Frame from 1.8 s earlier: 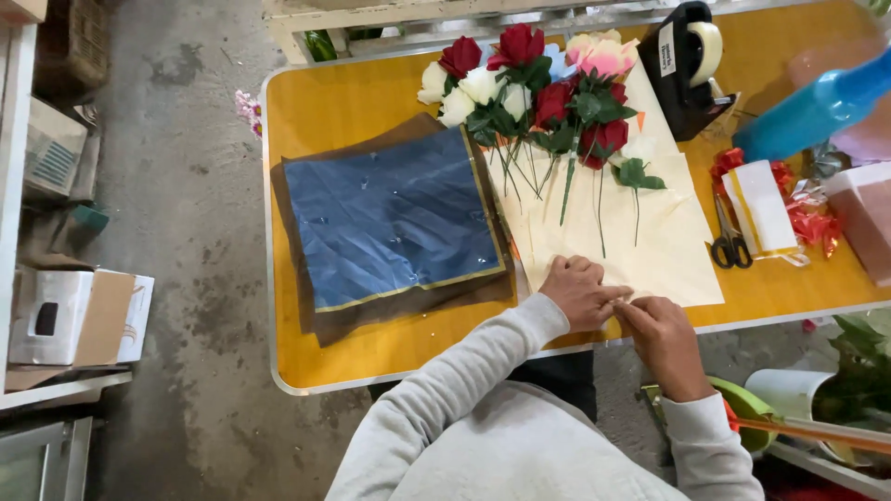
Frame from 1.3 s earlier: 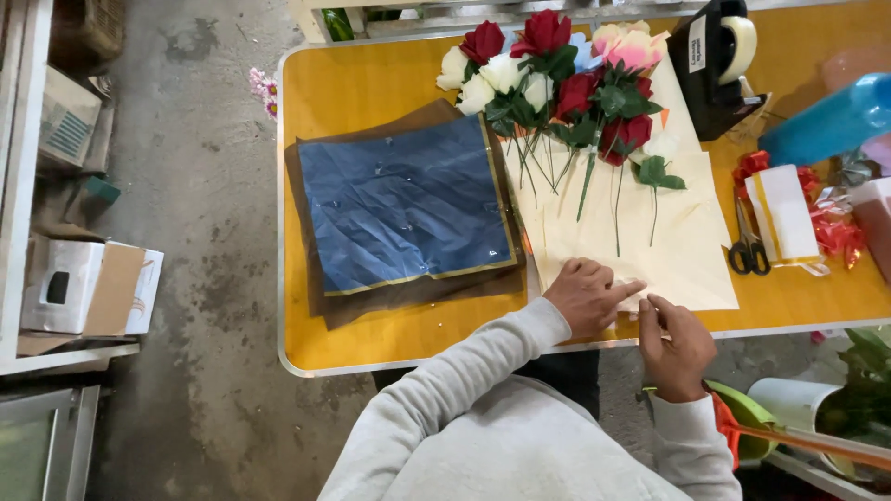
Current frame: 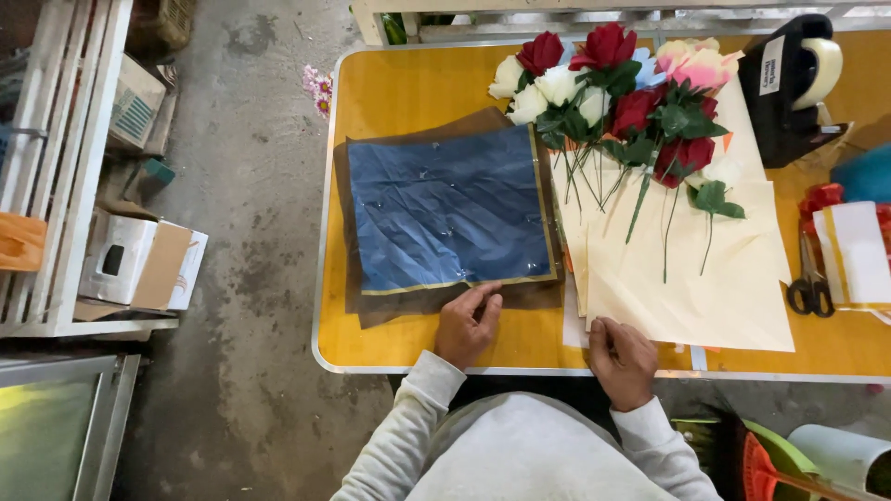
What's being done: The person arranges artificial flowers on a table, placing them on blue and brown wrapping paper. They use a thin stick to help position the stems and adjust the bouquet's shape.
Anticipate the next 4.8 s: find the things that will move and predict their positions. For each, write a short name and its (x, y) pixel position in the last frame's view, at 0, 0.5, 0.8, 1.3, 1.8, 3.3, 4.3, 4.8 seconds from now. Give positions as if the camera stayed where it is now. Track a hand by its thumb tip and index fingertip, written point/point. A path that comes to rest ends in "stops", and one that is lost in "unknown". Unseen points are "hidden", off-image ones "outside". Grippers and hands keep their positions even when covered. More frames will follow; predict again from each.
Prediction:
blue wrapping paper with gold border: (448, 209) (448, 209) (448, 209) (448, 209) (448, 209) (414, 227) (483, 228) (483, 228)
brown wrapping paper: (432, 302) (432, 302) (432, 302) (432, 302) (432, 302) (436, 311) (521, 291) (521, 291)
thin wooden stick: (553, 209) (553, 209) (553, 209) (553, 209) (553, 209) (514, 227) (745, 251) (522, 228)
left hand: (498, 296)/(502, 281) (498, 296)/(501, 282) (498, 297)/(501, 283) (499, 296)/(502, 282) (375, 243)/(343, 228) (355, 243)/(320, 215) (415, 256)/(362, 214) (507, 307)/(488, 265)
right hand: (596, 319)/(596, 322) (598, 319)/(596, 321) (596, 318)/(596, 321) (596, 317)/(598, 319) (563, 277)/(564, 256) (538, 256)/(537, 237) (709, 299)/(714, 281) (524, 287)/(511, 269)

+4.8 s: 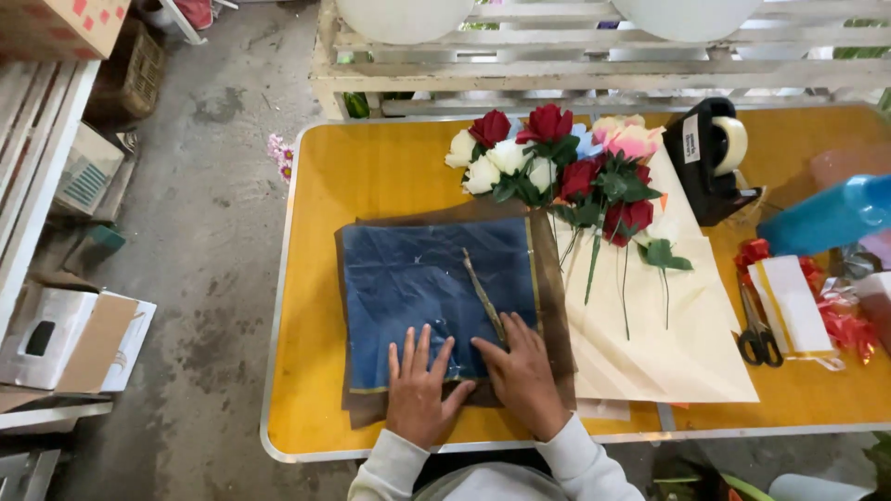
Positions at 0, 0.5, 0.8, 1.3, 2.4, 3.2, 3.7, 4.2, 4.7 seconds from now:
thin wooden stick: (484, 298) (488, 300) (488, 300) (488, 300) (487, 299) (486, 306) (485, 310) (531, 289) (485, 286)
pink and yellow flower bunch: (620, 170) (620, 170) (622, 146) (672, 128) (399, 228) (409, 202) (399, 202) (415, 222) (409, 219)
left hand: (474, 382)/(452, 338) (476, 377)/(455, 340) (473, 374)/(453, 338) (466, 371)/(446, 337) (413, 303)/(422, 302) (418, 300)/(422, 279) (404, 286)/(406, 271) (408, 295)/(402, 283) (502, 289)/(506, 273)
right hand: (490, 358)/(475, 341) (601, 267)/(625, 238) (604, 241)/(606, 233) (617, 264)/(628, 248) (496, 333)/(490, 314) (499, 334)/(490, 321) (498, 333)/(489, 326) (541, 328)/(541, 319) (654, 244)/(621, 248)

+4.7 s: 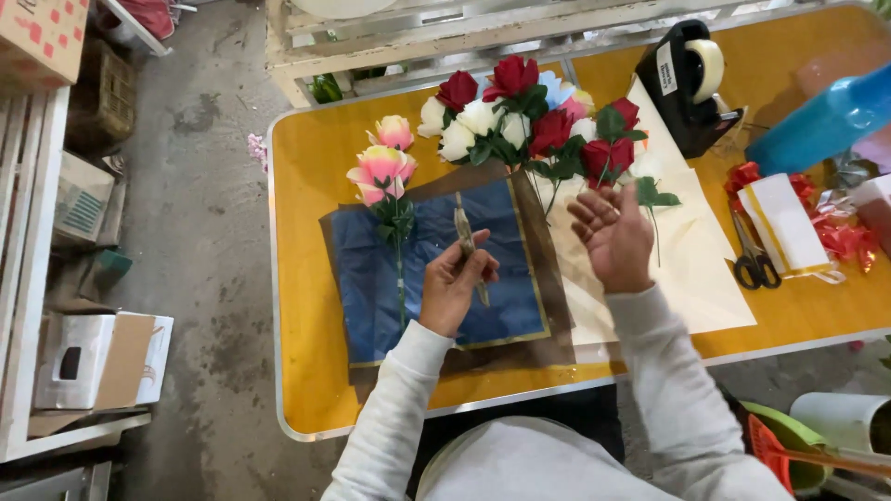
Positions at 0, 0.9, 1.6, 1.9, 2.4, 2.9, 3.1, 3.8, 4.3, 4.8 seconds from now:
thin wooden stick: (469, 250) (482, 217) (475, 209) (468, 218) (457, 215) (464, 216) (465, 217) (489, 253) stops
red artificial rose: (622, 114) (583, 82) (665, 19) (635, 58) (603, 62) (560, 67) (566, 59) (594, 107) (549, 91) (555, 105)
left hand: (484, 250)/(487, 234) (483, 217)/(486, 200) (469, 200)/(476, 183) (470, 218)/(471, 201) (465, 220)/(455, 207) (472, 225)/(463, 212) (472, 226)/(463, 212) (484, 254)/(493, 245) stops
right hand: (633, 183)/(602, 192) (520, 170)/(515, 158) (523, 122)/(530, 102) (514, 153)/(518, 139) (500, 153)/(508, 151) (486, 160)/(495, 157) (489, 158)/(498, 152) (519, 185)/(514, 181) (508, 188)/(510, 182) (500, 194)/(502, 194)

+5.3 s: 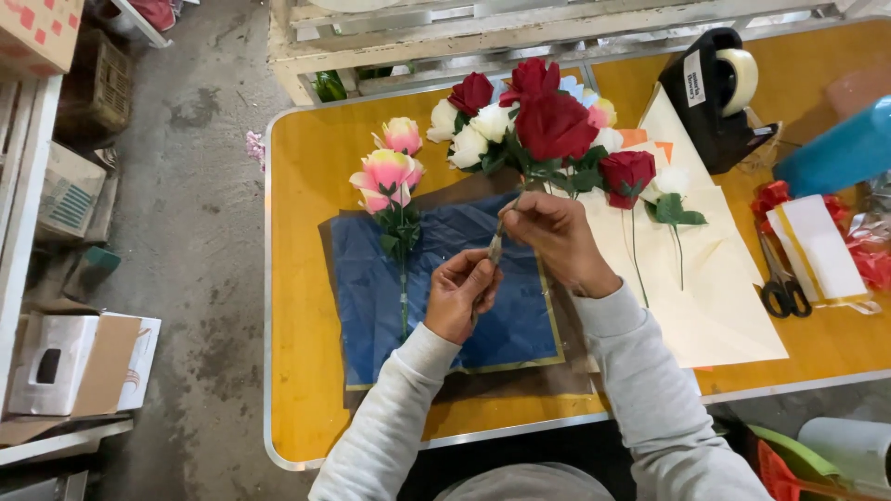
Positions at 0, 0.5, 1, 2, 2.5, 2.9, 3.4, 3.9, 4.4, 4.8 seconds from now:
thin wooden stick: (490, 264) (499, 273) (499, 284) (487, 274) (483, 278) (482, 283) (509, 288) (493, 288) (493, 278) (492, 279)
red artificial rose: (555, 127) (557, 133) (546, 141) (525, 149) (513, 145) (498, 150) (464, 158) (507, 165) (501, 171) (500, 172)
left hand: (490, 261)/(497, 255) (499, 264)/(509, 258) (504, 266)/(513, 260) (489, 256)/(497, 254) (484, 253)/(494, 248) (482, 256)/(487, 235) (485, 227)/(492, 233) (489, 241)/(498, 247) stops
right hand: (504, 216)/(512, 215) (530, 194)/(522, 197) (520, 195)/(515, 193) (501, 212)/(500, 221) (501, 212)/(502, 227) (491, 218)/(484, 222) (494, 212)/(488, 222) stops

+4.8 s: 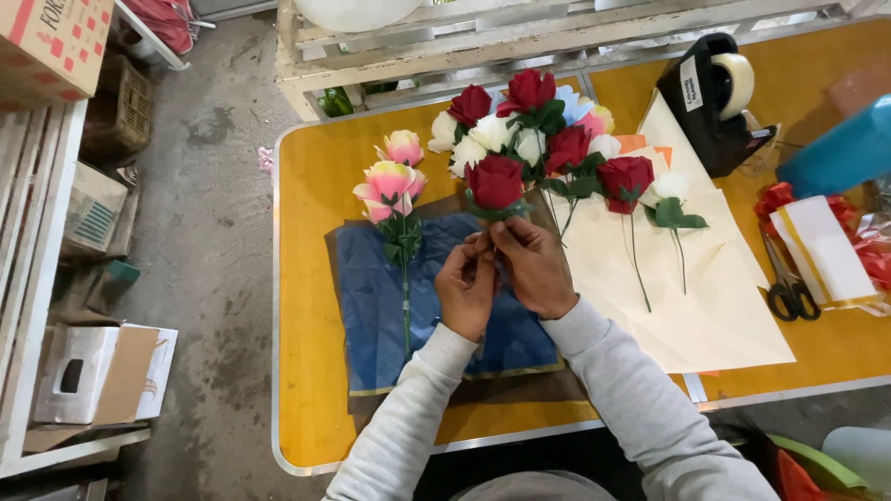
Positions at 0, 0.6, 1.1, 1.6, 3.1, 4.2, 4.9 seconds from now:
thin wooden stick: (490, 285) (493, 272) (496, 262) (490, 258) (469, 269) (474, 275) (490, 283)
red artificial rose: (494, 181) (505, 178) (536, 163) (523, 169) (475, 126) (467, 146) (505, 159)
red artificial rose: (625, 181) (625, 181) (625, 181) (625, 181) (625, 181) (605, 96) (641, 98)
left hand: (485, 250)/(493, 255) (492, 251)/(495, 251) (497, 253)/(503, 249) (493, 252)/(496, 243) (465, 241)/(468, 216) (474, 243)/(476, 234) (495, 252)/(497, 243)
right hand: (490, 216)/(486, 233) (495, 218)/(488, 231) (514, 206)/(509, 214) (498, 217)/(496, 221) (620, 237)/(643, 228) (514, 201)/(509, 186) (552, 204)/(549, 195)

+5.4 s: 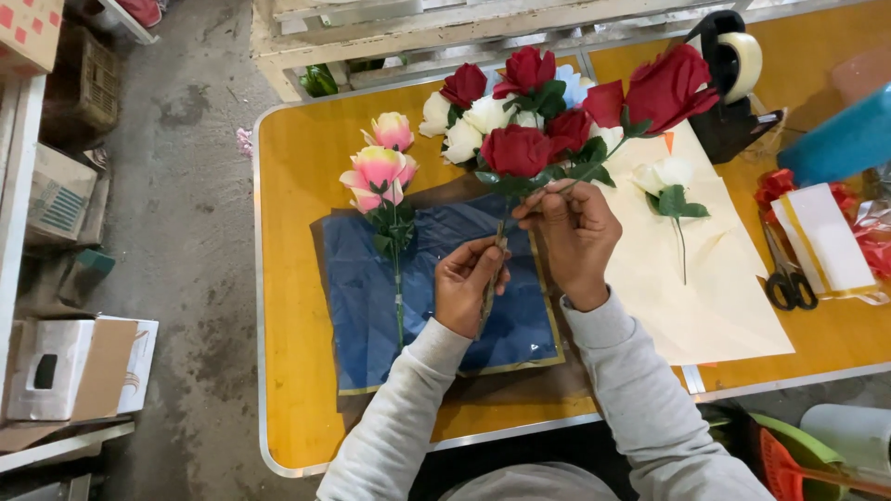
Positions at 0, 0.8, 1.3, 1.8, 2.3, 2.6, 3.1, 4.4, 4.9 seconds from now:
thin wooden stick: (493, 278) (492, 274) (457, 229) (460, 261) (449, 281) (486, 300) (488, 308) (485, 310) (484, 303)
red artificial rose: (517, 152) (516, 153) (468, 80) (457, 110) (434, 146) (497, 162) (484, 176) (492, 191) (493, 194)
red artificial rose: (670, 89) (661, 93) outside (585, 9) (542, 53) (627, 111) (563, 120) (556, 143) (539, 143)
left hand: (499, 250)/(502, 239) (499, 249)/(501, 239) (460, 200)/(466, 186) (462, 224)/(466, 211) (451, 244)/(452, 233) (496, 263)/(496, 255) (494, 268)/(493, 263) (496, 268)/(494, 253) (496, 273)/(494, 254)
right hand: (555, 196)/(551, 189) (544, 192)/(540, 187) (495, 126)/(495, 122) (469, 154)/(474, 148) (453, 181)/(458, 180) (499, 204)/(512, 201) (492, 223)/(499, 231) (511, 212)/(509, 195) (505, 217)/(504, 195)

